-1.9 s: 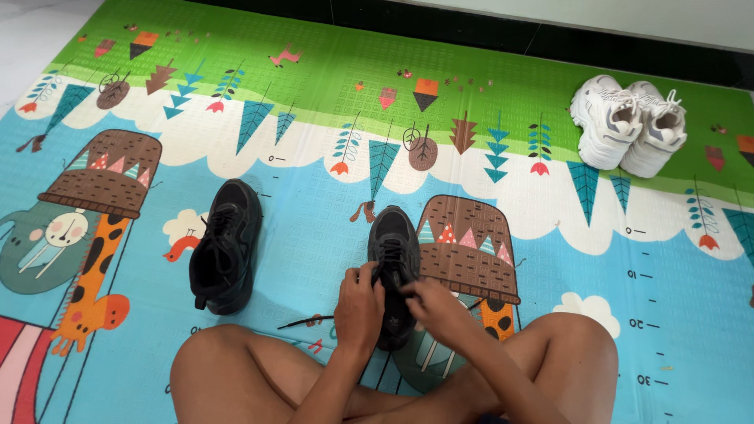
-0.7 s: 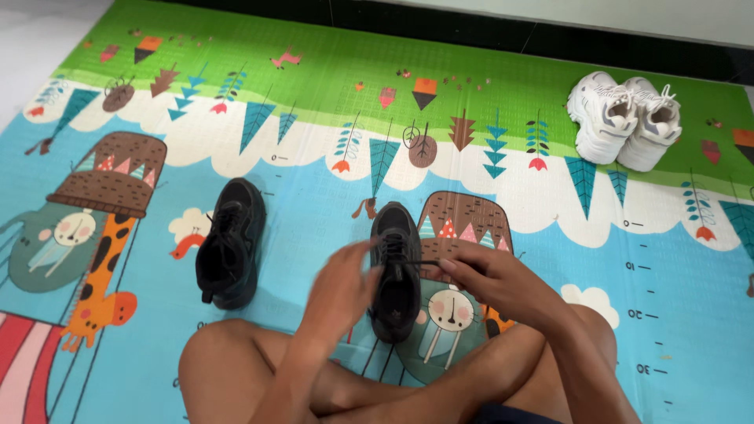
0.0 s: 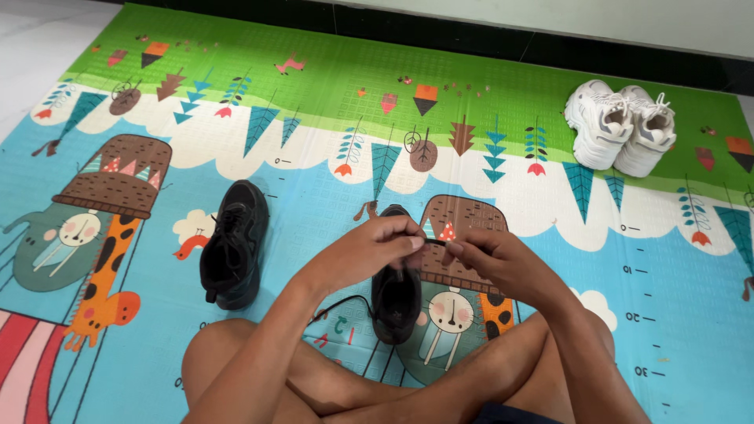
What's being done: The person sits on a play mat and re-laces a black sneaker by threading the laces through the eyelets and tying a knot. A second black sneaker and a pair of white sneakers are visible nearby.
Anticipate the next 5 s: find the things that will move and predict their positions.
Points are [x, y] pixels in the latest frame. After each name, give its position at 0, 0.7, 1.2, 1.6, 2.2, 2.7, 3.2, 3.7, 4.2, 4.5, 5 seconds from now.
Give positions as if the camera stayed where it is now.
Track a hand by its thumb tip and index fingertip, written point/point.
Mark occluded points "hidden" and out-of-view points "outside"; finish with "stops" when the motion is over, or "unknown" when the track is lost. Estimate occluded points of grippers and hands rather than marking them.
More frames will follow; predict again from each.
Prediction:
black sneaker: [396, 278] [401, 264] [396, 261] [395, 264] [404, 262] [403, 260] [409, 263] [413, 261] [417, 258] [421, 257] [415, 273]
black shoelace: [434, 241] [362, 262] [382, 258] [380, 262] [395, 257] [397, 256] [404, 256] [408, 253] [410, 246] [411, 244] [457, 237]
left hand: [426, 243]/[429, 255] [349, 202]/[368, 213] [321, 224]/[327, 225] [339, 228]/[343, 225] [403, 281]/[401, 279] [403, 284]/[400, 278] [406, 274]/[403, 273] [407, 271]/[406, 269] [421, 269]/[416, 265] [425, 266]/[418, 264] [577, 142]/[563, 152]
right hand: [456, 246]/[448, 264] [413, 275]/[404, 273] [412, 274]/[408, 273] [416, 273]/[410, 274] [420, 276]/[412, 276] [421, 277]/[413, 275] [422, 279]/[414, 278] [422, 278]/[414, 277] [424, 279]/[415, 274] [425, 281]/[418, 277] [415, 275]/[407, 274]

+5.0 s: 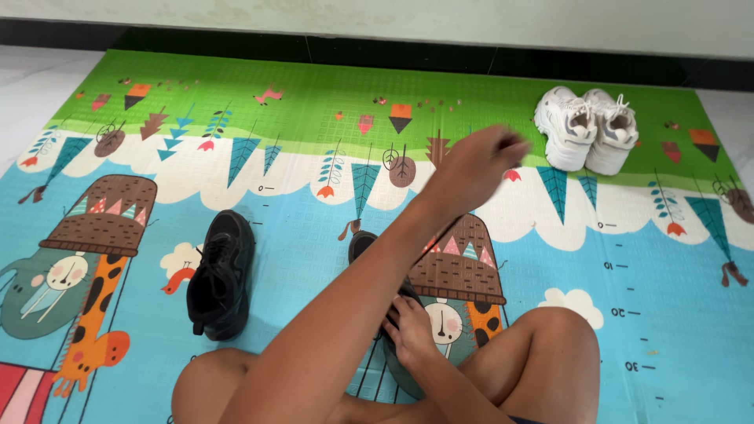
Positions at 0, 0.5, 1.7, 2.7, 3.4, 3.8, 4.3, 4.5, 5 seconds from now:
black sneaker: [395, 292] [395, 294] [384, 283] [385, 282] [377, 279] [382, 281] [380, 290] stops
black shoelace: [424, 254] [384, 278] [386, 275] [385, 273] [403, 278] [394, 277] [379, 277] stops
left hand: [522, 156]/[514, 165] [378, 199]/[382, 187] [398, 288]/[393, 286] [396, 283]/[394, 285] [398, 294]/[386, 296] [378, 293]/[364, 285] [365, 298]/[358, 294] [360, 298]/[355, 298] [373, 300]/[366, 280]
right hand: [396, 294]/[389, 293] [422, 296]/[420, 295] [411, 282]/[409, 278] [411, 276]/[406, 278] [491, 264]/[491, 260] [532, 259]/[551, 244] [404, 281]/[406, 282] [400, 282]/[402, 281] [399, 288]/[400, 282]

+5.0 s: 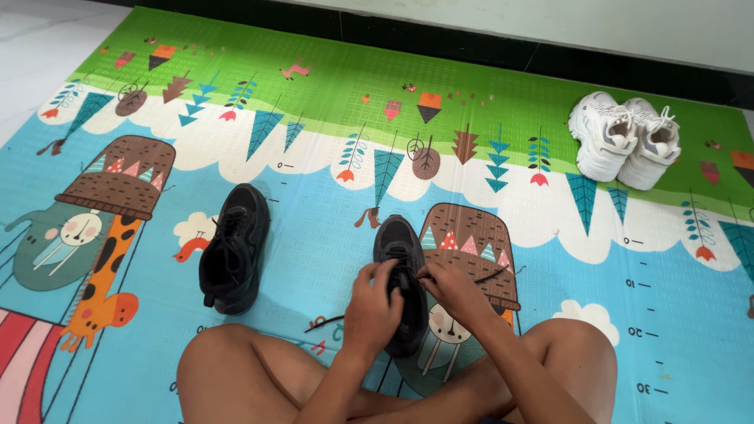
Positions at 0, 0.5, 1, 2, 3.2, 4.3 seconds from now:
left hand: [395, 291]/[390, 269] [409, 285]/[406, 270] [400, 285]/[396, 277] [399, 294]/[388, 269] [380, 285]/[378, 282] [409, 295]/[402, 278]
right hand: [422, 281]/[423, 275] [419, 295]/[422, 276] [430, 283]/[429, 280] [444, 276]/[440, 288] [419, 281]/[418, 281] [420, 300]/[421, 278]

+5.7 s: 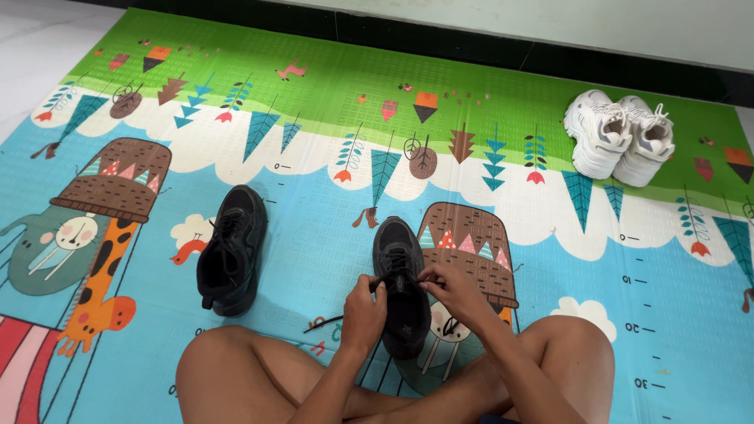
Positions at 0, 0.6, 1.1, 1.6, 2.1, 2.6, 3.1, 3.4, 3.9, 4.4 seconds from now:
black shoelace: [398, 271] [398, 270] [399, 271] [399, 271] [397, 270] [400, 276] [399, 272] [401, 274] [386, 280] [377, 287]
left hand: [382, 283]/[379, 287] [382, 281]/[378, 285] [390, 284]/[382, 283] [385, 281]/[381, 284] [386, 282]/[380, 283] [378, 301]/[371, 298] [385, 309]/[371, 301] [372, 307]/[377, 311] [349, 289]/[360, 294] [311, 303]/[317, 317]
right hand: [423, 284]/[422, 278] [421, 272]/[424, 285] [432, 276]/[418, 289] [429, 277]/[424, 283] [419, 286]/[422, 276] [419, 293]/[424, 265] [414, 289]/[404, 293] [418, 286]/[409, 285] [418, 287]/[409, 286] [413, 286]/[401, 287]

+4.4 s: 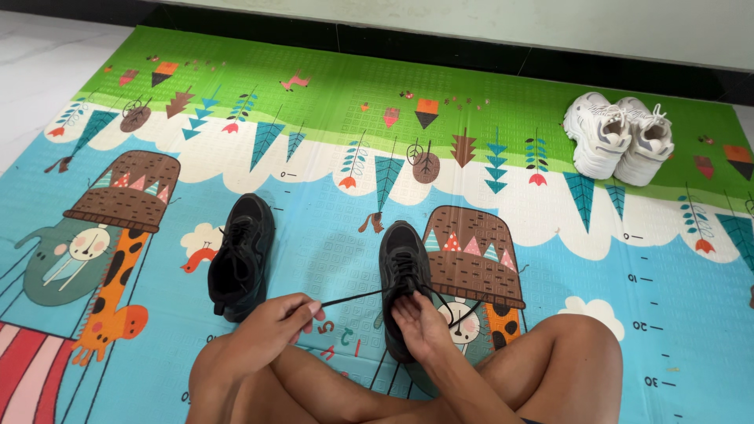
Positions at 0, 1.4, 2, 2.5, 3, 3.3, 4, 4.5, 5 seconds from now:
black shoelace: [379, 291] [433, 280] [393, 277] [392, 278] [392, 278] [393, 277] [375, 279] [335, 279] [301, 302]
left hand: [316, 308]/[322, 322] [420, 258]/[416, 275] [383, 289]/[378, 290] [382, 288]/[384, 290] [382, 290]/[380, 289] [384, 287]/[382, 287] [351, 275]/[355, 278] [231, 279]/[240, 280] [160, 329]/[165, 334]
right hand: [415, 291]/[403, 292] [433, 257]/[433, 269] [399, 279]/[402, 281] [394, 283]/[395, 284] [395, 281]/[395, 284] [394, 281]/[395, 284] [391, 280]/[398, 292] [394, 278]/[402, 293] [416, 303]/[421, 278]

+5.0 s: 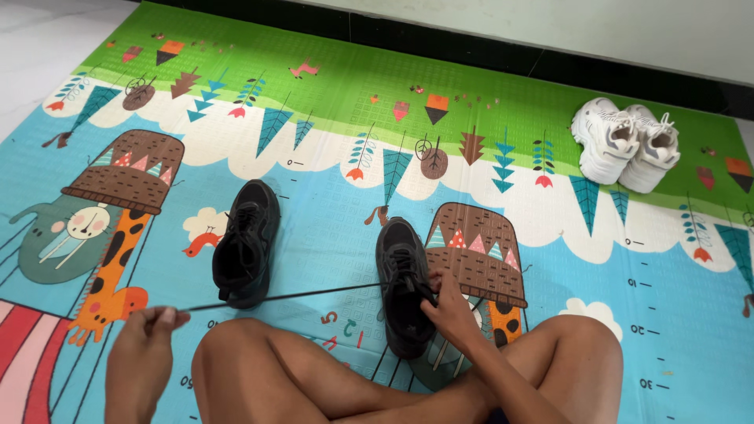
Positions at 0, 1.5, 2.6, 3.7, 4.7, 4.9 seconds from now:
black shoelace: [309, 293] [395, 273] [403, 275] [405, 273] [415, 256] [417, 253]
left hand: [168, 311]/[171, 316] [393, 292]/[386, 279] [381, 270]/[377, 285] [387, 264]/[385, 280] [420, 225]/[415, 226] [412, 236]/[403, 236]
right hand: [424, 301]/[430, 277] [407, 288]/[416, 284] [436, 265]/[440, 287] [455, 268]/[451, 277] [426, 218]/[422, 249] [427, 226]/[413, 241]

